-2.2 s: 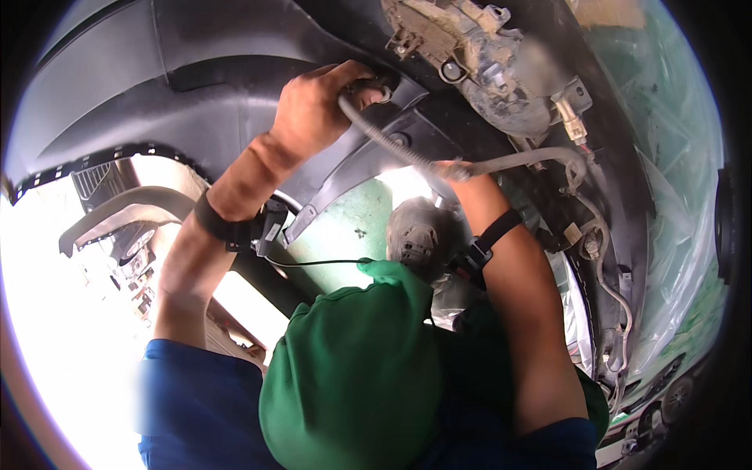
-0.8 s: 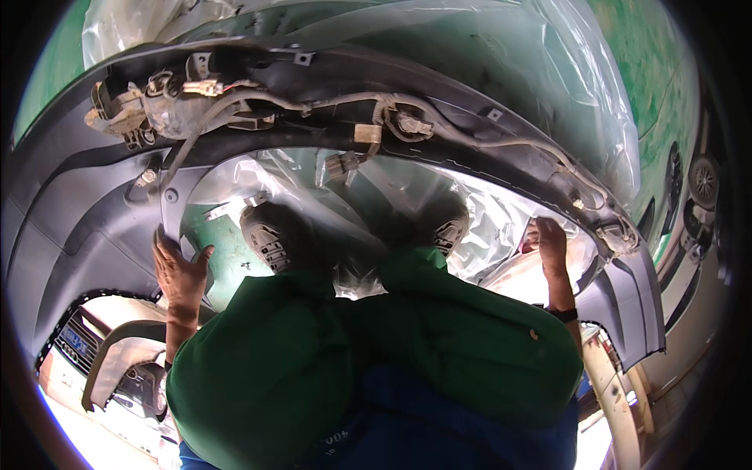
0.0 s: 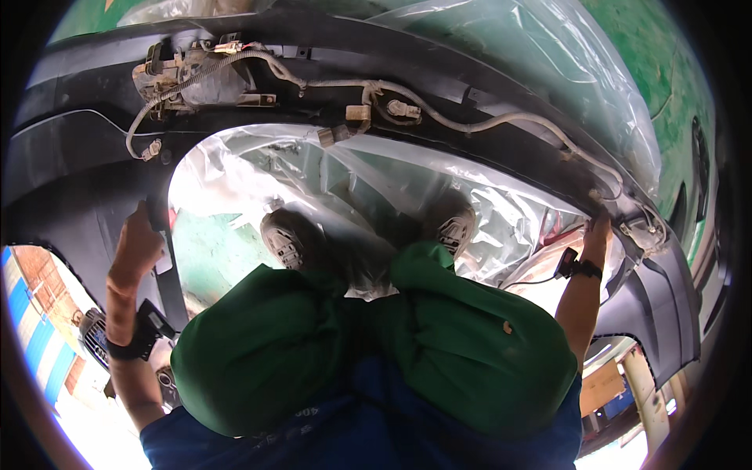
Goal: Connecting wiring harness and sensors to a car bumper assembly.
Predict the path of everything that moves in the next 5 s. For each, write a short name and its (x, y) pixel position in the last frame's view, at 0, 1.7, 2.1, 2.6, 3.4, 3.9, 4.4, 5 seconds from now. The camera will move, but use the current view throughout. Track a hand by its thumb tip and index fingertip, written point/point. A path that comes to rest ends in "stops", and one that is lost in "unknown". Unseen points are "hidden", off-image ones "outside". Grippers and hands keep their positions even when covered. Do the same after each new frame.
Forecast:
dark grey car bumper: (405, 112) (438, 107) (522, 67) (497, 6) (452, 22) (434, 43) (437, 40) (514, 90)
left hand: (149, 233)/(154, 214) (171, 44)/(162, 26) (273, 118)/(260, 100) outside (218, 83)/(295, 31) (233, 104)/(301, 52) (197, 54)/(281, 13) (154, 20)/outside
right hand: (601, 205)/(598, 207) (529, 135)/(551, 151) (612, 92)/(635, 147) (631, 72)/(618, 123) (619, 173)/(621, 181) (590, 195)/(608, 188) (621, 144)/(626, 178) (584, 217)/(556, 188)

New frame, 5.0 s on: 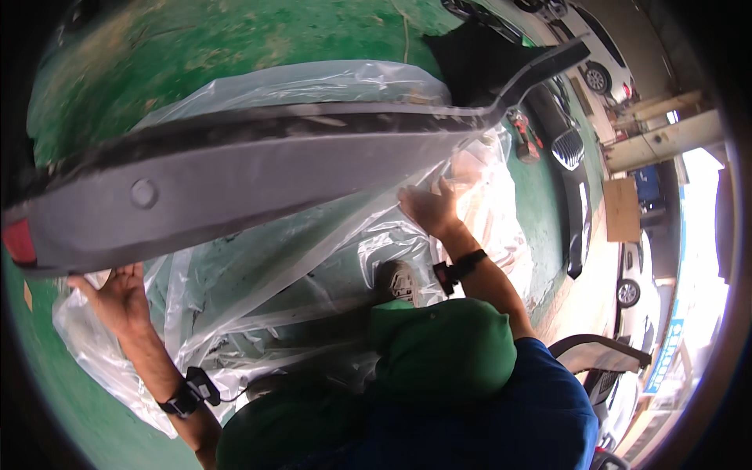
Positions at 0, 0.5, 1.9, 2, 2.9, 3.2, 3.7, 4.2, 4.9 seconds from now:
dark grey car bumper: (294, 164) (332, 143) (313, 97) (305, 93) (231, 130) (236, 145) (246, 163) (259, 183) (302, 222)
left hand: (72, 294)/(91, 256) (34, 255)/(67, 237) (111, 140)/(104, 175) (100, 139)/(96, 175) (91, 150)/(87, 176) (106, 147)/(100, 173) (117, 163)/(107, 189) (143, 180)/(127, 204) (228, 228)/(201, 238)
right hand: (431, 171)/(395, 181) (422, 131)/(408, 112) (367, 133)/(324, 130) (366, 132)/(328, 133) (338, 143)/(317, 127) (350, 150)/(329, 134) (355, 170)/(329, 150) (358, 181)/(335, 169) (347, 217)/(340, 219)

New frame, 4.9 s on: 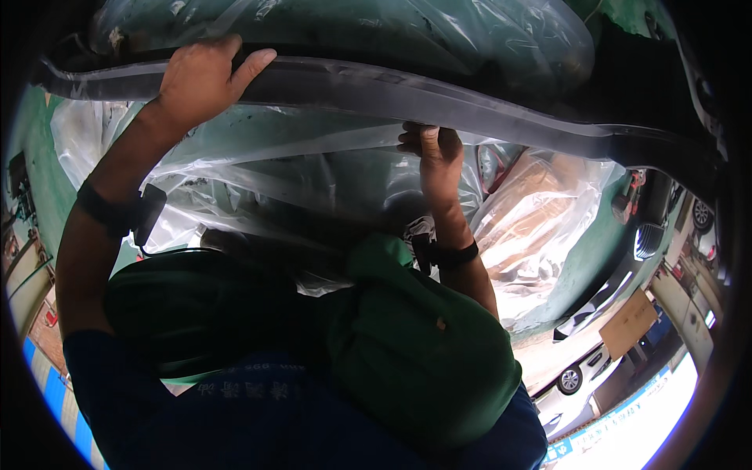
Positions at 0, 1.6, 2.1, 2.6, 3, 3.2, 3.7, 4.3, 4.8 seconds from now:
dark grey car bumper: (370, 92) (372, 113) (376, 93) (397, 49) (404, 11) outside outside outside outside
left hand: (265, 54)/(228, 54) (270, 84)/(238, 92) (263, 32)/(225, 39) outside outside unknown
right hand: (429, 121)/(420, 113) (430, 138)/(410, 134) (481, 126)/(460, 102) (548, 125)/(517, 66) (607, 125)/(549, 46) (613, 87)/(541, 41) (615, 77)/(539, 32) (647, 83)/(575, 37) (658, 87)/(588, 44)

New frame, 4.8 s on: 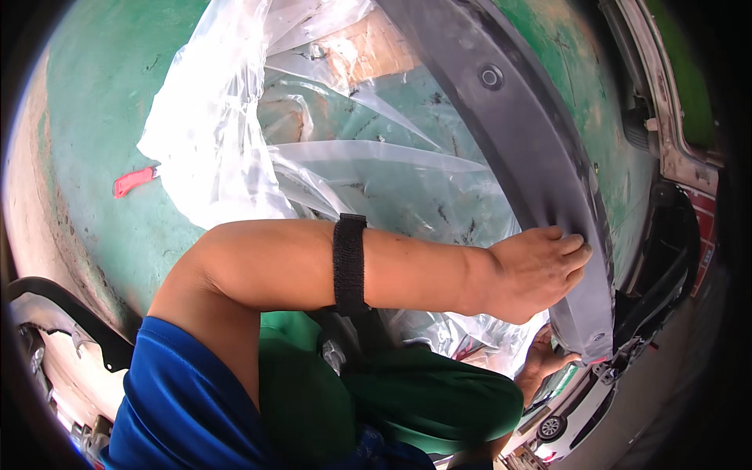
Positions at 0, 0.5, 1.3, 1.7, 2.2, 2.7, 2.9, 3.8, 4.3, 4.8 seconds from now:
dark grey car bumper: (541, 176) (509, 225) (480, 306) (466, 306) (459, 310) (458, 310) (454, 309) (439, 300) (423, 295) (439, 285)
left hand: (543, 292)/(563, 265) (516, 299)/(553, 276) (450, 279)/(470, 266) (411, 295)/(426, 289) (405, 297)/(419, 293) (406, 301)/(418, 297) (399, 298)/(412, 297) (386, 277)/(399, 278) (385, 276)/(398, 276) (450, 313)/(448, 303)
right hand: (580, 353)/(563, 325) (547, 365)/(533, 325) (508, 331)/(480, 315) (479, 349)/(471, 334) (472, 353)/(466, 333) (473, 355)/(464, 333) (468, 355)/(461, 333) (450, 342)/(448, 330) (445, 348)/(438, 346) (460, 331)/(465, 326)

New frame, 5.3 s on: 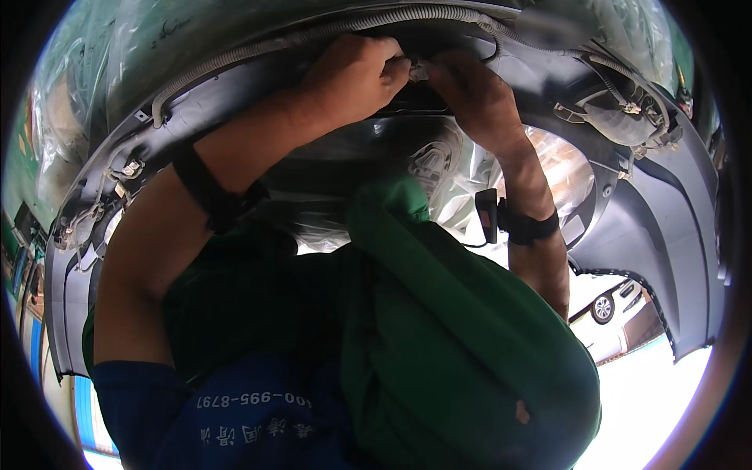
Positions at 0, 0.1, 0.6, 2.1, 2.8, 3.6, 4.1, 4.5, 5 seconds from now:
parking sensor with beige connector: (421, 70) (420, 69) (419, 70) (426, 72) (426, 75) (424, 70) (427, 71) (519, 56) (526, 99)
left hand: (407, 66)/(398, 61) (408, 64)/(397, 62) (409, 81)/(397, 66) (410, 83)/(397, 67) (410, 67)/(402, 58) (409, 67)/(395, 72) (409, 72)/(399, 75) (406, 68)/(400, 69) (406, 65)/(401, 61)
right hand: (435, 71)/(438, 62) (434, 69)/(435, 61) (436, 66)/(433, 66) (436, 72)/(439, 80) (443, 78)/(448, 66) (436, 78)/(438, 65) (445, 80)/(431, 66) (520, 71)/(502, 52) (532, 108)/(510, 84)

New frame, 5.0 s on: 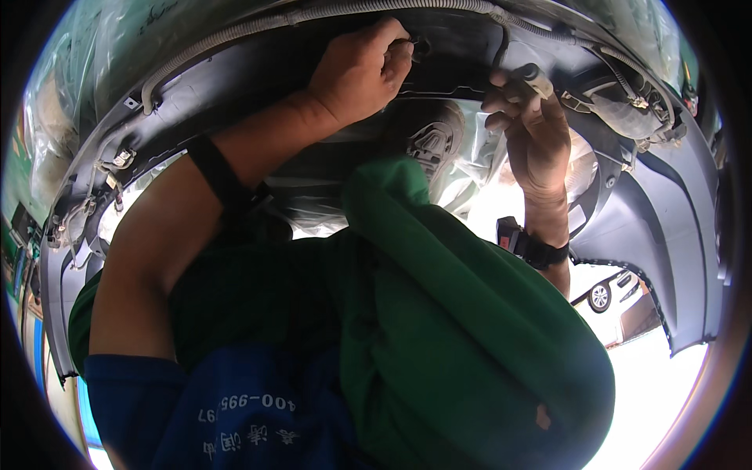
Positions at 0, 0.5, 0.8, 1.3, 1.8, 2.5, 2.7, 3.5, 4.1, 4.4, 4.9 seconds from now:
dark grey car bumper: (435, 56) (435, 56) (435, 56) (389, 37) (399, 51) (459, 15) (456, 19) (421, 25) (463, 14) (456, 4) (445, 10)
parking sensor with beige connector: (531, 82) (530, 82) (541, 83) (516, 134) stops
left hand: (406, 49)/(401, 44) (406, 65)/(400, 51) (401, 71)/(397, 55) (379, 100)/(397, 71) (380, 106)/(393, 94) (416, 89)/(465, 53) (416, 96)/(472, 57) (418, 105)/(420, 87) (403, 87)/(449, 70) (392, 85)/(446, 67) (388, 96)/(444, 67)
right hand: (537, 93)/(513, 68) (535, 102)/(512, 69) (548, 107)/(525, 76) (521, 106)/(500, 103) (522, 110)/(515, 101) (595, 119)/(599, 75) (598, 138)/(605, 96) (592, 132)/(596, 105) (611, 128)/(603, 115) (612, 133)/(605, 104) (601, 118)/(591, 104)

